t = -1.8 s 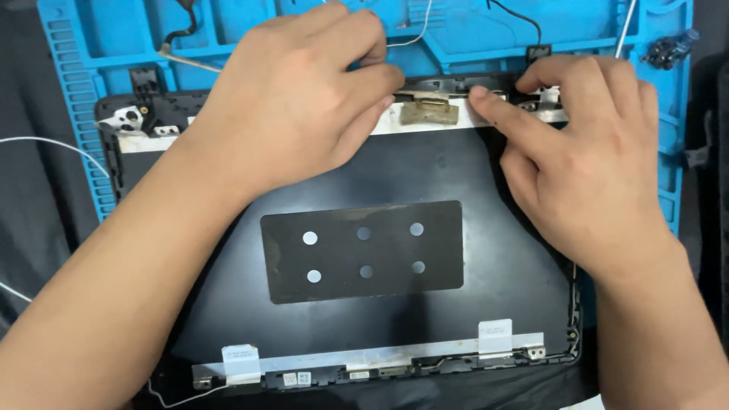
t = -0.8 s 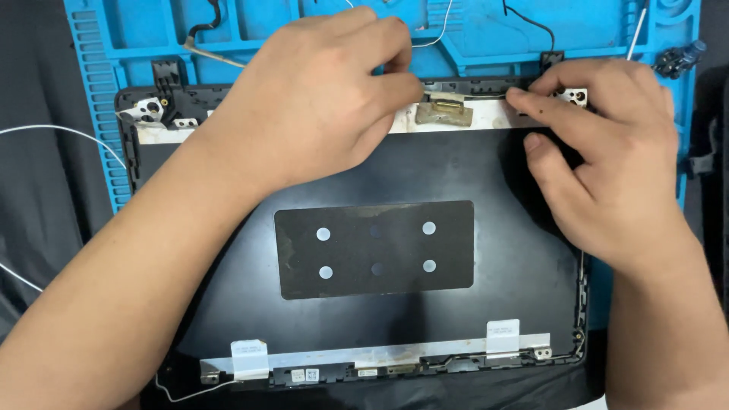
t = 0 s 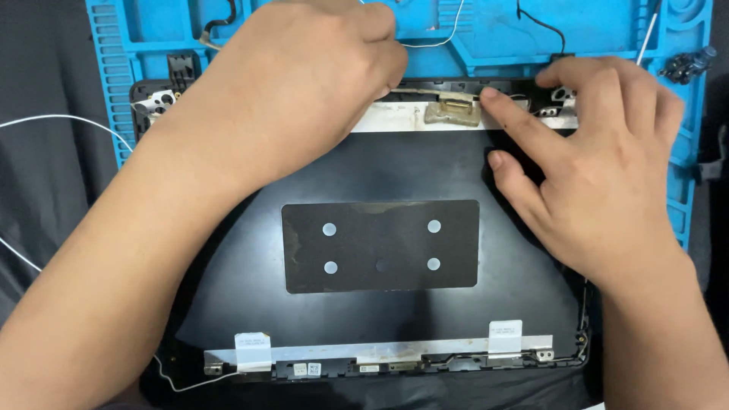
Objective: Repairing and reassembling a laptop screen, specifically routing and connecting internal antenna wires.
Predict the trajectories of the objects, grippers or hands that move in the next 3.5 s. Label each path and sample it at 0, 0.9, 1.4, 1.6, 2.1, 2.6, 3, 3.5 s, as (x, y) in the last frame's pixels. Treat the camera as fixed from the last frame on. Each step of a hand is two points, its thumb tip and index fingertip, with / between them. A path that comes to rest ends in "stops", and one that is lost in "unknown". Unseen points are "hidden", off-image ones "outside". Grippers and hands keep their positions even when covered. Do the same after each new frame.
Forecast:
beige and black display cable with taped connector: (412, 91) (436, 100) (392, 105) (402, 106) (236, 33) (389, 84) (368, 81) (368, 86)
left hand: (367, 85)/(368, 79) (372, 99)/(381, 99) (368, 87)/(382, 89) (378, 93)/(389, 88) (390, 111)/(372, 106) (353, 78)/(354, 76) (335, 73)/(359, 64) (340, 70)/(342, 65)
right hand: (498, 159)/(487, 100) (510, 150)/(479, 101) (440, 133)/(412, 105) (445, 139)/(413, 114) (442, 157)/(425, 101) (427, 166)/(407, 85) (417, 162)/(398, 82) (414, 157)/(395, 82)

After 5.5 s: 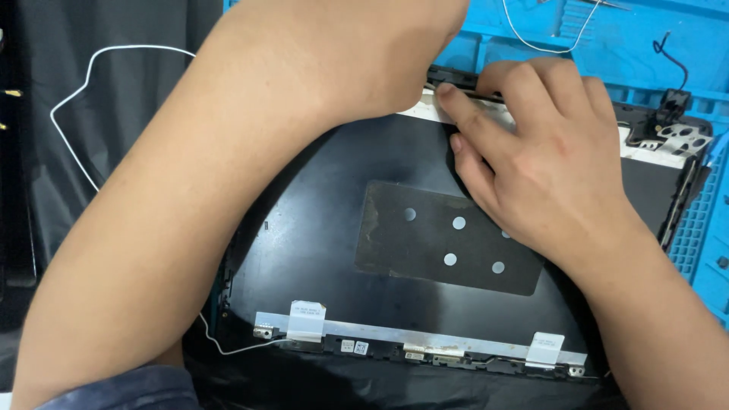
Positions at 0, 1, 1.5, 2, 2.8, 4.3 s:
beige and black display cable with taped connector: (431, 89) (437, 78) (419, 77) (403, 73) (393, 68) (391, 71)
left hand: (411, 44)/(419, 16) (409, 13)/(405, 7) (395, 35)/(391, 3) (345, 81)/outside (355, 31)/(345, 5) (343, 52)/outside
right hand: (462, 140)/(441, 96) (473, 150)/(453, 83) (478, 155)/(445, 88) (476, 158)/(445, 91) (473, 158)/(444, 97) (471, 163)/(447, 102)

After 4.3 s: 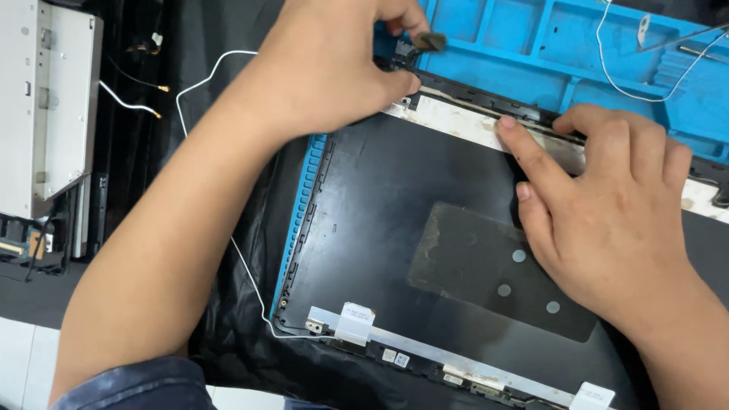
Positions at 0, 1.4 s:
left hand: (414, 83)/(415, 36) (406, 66)/(401, 28)

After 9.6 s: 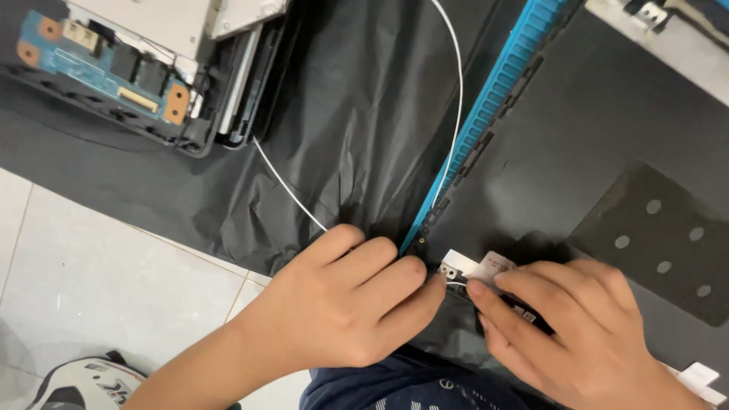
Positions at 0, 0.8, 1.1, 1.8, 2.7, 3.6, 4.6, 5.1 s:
white antenna wire: (290, 196) (290, 199) (287, 191) (284, 178) (290, 181) (292, 175) (275, 190) (290, 181)
left hand: (408, 298)/(431, 272) (411, 291)/(432, 277) (409, 280)/(426, 262) (404, 264)/(405, 254) (410, 261)/(413, 249) (405, 258)/(413, 251) (390, 267)/(404, 250) (390, 265)/(405, 242)
right hand: (489, 316)/(476, 288) (488, 314)/(459, 282) (488, 311)/(458, 277) (496, 322)/(456, 278) (486, 285)/(478, 265) (478, 294)/(462, 280) (473, 283)/(429, 265) (477, 292)/(430, 264)

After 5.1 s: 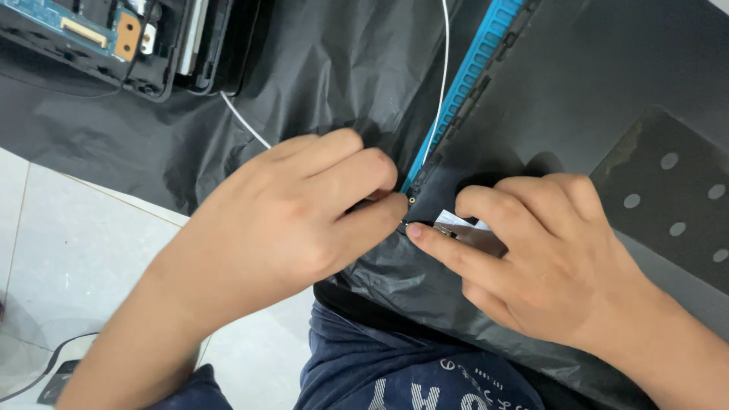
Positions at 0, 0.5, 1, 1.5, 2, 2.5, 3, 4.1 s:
white antenna wire: (253, 132) (270, 104) (272, 107) (297, 106) (270, 99) (282, 96) (285, 95) (263, 112)
left hand: (371, 231)/(389, 205) (374, 203)/(395, 181) (383, 210)/(404, 184) (407, 203)/(407, 199) (379, 211)/(383, 196) (391, 216)/(400, 196) (398, 212)/(406, 201) (388, 207)/(384, 194)

